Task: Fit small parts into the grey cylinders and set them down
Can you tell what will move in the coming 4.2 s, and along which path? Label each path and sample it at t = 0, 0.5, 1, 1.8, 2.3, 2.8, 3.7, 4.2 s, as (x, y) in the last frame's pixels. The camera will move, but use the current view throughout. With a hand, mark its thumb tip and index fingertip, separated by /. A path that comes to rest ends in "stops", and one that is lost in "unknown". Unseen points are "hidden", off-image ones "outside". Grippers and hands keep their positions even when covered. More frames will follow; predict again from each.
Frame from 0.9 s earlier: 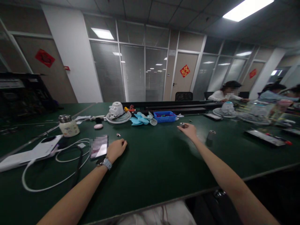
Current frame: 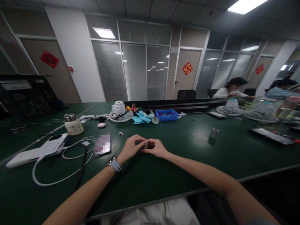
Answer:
grey metal cylinder: (146, 146) (144, 146) (165, 127) (197, 127) (197, 127) (197, 127) (197, 127) hidden
small dark part: hidden (138, 152) (135, 151) (135, 151) (167, 123) (197, 122) hidden hidden
left hand: (146, 142)/(147, 142) (137, 152)/(139, 151) (130, 139)/(132, 138) (127, 141)/(128, 138) stops
right hand: (143, 152)/(143, 145) (143, 152)/(143, 143) (163, 130)/(165, 126) (149, 141)/(147, 134) (169, 124)/(169, 123) (198, 122)/(200, 122) (197, 124)/(200, 125) unknown

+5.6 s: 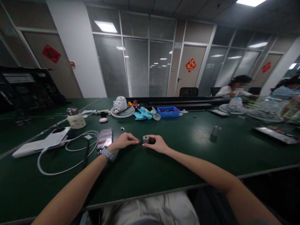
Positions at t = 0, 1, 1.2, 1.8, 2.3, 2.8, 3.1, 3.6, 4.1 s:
grey metal cylinder: (146, 140) (198, 125) (197, 125) (197, 125) (197, 125) (197, 125) (199, 125) (171, 124) (148, 138)
small dark part: (140, 142) (137, 145) (137, 145) (158, 125) (197, 119) hidden hidden hidden hidden
left hand: (138, 143)/(139, 142) (131, 135)/(130, 132) (130, 135)/(130, 132) (131, 136)/(130, 134) (131, 136)/(131, 134) (131, 135)/(131, 134) (131, 136)/(131, 134) (130, 136)/(130, 134) (140, 133)/(140, 132)
right hand: (144, 146)/(143, 137) (195, 124)/(201, 122) (185, 120)/(193, 114) (161, 126)/(160, 125) (199, 120)/(199, 120) (197, 121)/(199, 121) (194, 125)/(199, 123) (169, 127)/(171, 123) (146, 143)/(146, 136)

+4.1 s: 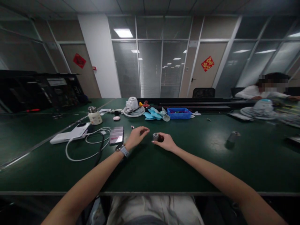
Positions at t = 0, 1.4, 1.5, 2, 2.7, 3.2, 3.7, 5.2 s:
grey metal cylinder: (155, 137) (159, 133) (178, 121) (215, 129) (214, 129) (214, 129) (216, 128) (151, 139)
small dark part: hidden (144, 140) (144, 140) (144, 140) (147, 140) (213, 123) hidden (150, 133)
left hand: (148, 132)/(148, 131) (143, 133)/(145, 133) (141, 132)/(143, 130) (138, 132)/(140, 130) (139, 133)/(140, 131) (139, 133)/(140, 131) (140, 133)/(141, 131) (148, 134)/(149, 135)
right hand: (153, 142)/(153, 135) (158, 135)/(158, 130) (175, 124)/(177, 122) (210, 129)/(217, 128) (149, 139)/(149, 138) (215, 122)/(216, 123) (211, 124)/(216, 124) (150, 146)/(151, 138)

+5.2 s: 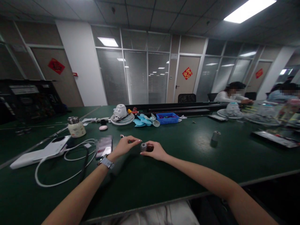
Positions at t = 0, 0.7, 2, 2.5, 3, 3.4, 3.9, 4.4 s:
grey metal cylinder: (143, 148) (144, 148) (197, 130) stops
small dark part: (142, 141) (137, 145) (135, 153) (136, 152) (199, 125) (198, 125) hidden hidden
left hand: (140, 143)/(141, 143) (136, 146)/(138, 146) (130, 141)/(131, 139) stops
right hand: (142, 155)/(143, 146) (143, 155)/(143, 146) (166, 131)/(166, 126) (138, 151)/(137, 150) (200, 125)/(200, 125) (198, 125)/(199, 126) (196, 126)/(199, 127) (193, 130)/(198, 129)

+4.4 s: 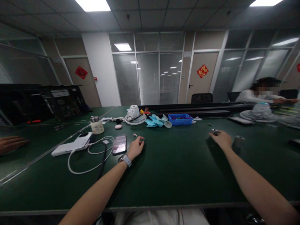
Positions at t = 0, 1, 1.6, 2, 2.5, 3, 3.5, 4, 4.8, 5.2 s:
grey metal cylinder: (214, 133) (156, 146) (157, 146) (156, 146) (185, 129) (211, 132) stops
small dark part: hidden hidden (149, 145) (150, 149) (148, 149) (148, 149) (148, 149) (190, 125) (211, 127) hidden
left hand: (143, 142)/(144, 140) (158, 143)/(159, 142) (148, 145)/(149, 144) (149, 149)/(149, 148) (143, 137)/(144, 139) (142, 138)/(142, 139) (141, 138)/(141, 138) (142, 138)/(142, 138) stops
right hand: (209, 132)/(215, 132) (155, 151)/(155, 144) (155, 151)/(155, 144) (155, 151)/(155, 143) (182, 131)/(184, 128) (208, 131)/(215, 129) (148, 151)/(148, 146) (191, 127)/(190, 127) (212, 127)/(212, 127) (211, 128)/(212, 129)

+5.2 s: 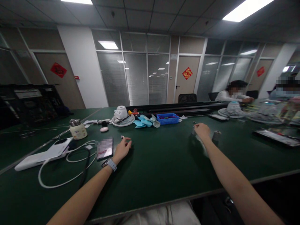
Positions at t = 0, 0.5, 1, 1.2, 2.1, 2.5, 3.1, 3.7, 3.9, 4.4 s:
grey metal cylinder: (195, 130) (197, 128) (164, 135) (146, 145) (145, 146) (145, 146) (158, 133) (199, 130) stops
small dark part: hidden hidden hidden hidden (141, 141) (140, 152) stops
left hand: (131, 141)/(131, 140) (131, 142)/(130, 140) (131, 142)/(131, 140) (131, 143)/(131, 140) (140, 142)/(141, 141) (140, 152)/(141, 151) (136, 143)/(137, 142) (132, 141)/(129, 141) (132, 141)/(129, 141) (130, 141)/(132, 140)
right hand: (195, 126)/(196, 127) (192, 130)/(198, 126) (162, 137)/(164, 133) (145, 149)/(146, 142) (143, 152)/(144, 144) (143, 151)/(144, 144) (157, 136)/(158, 131) (196, 130)/(200, 129) (194, 128)/(203, 126) (139, 153)/(137, 149)

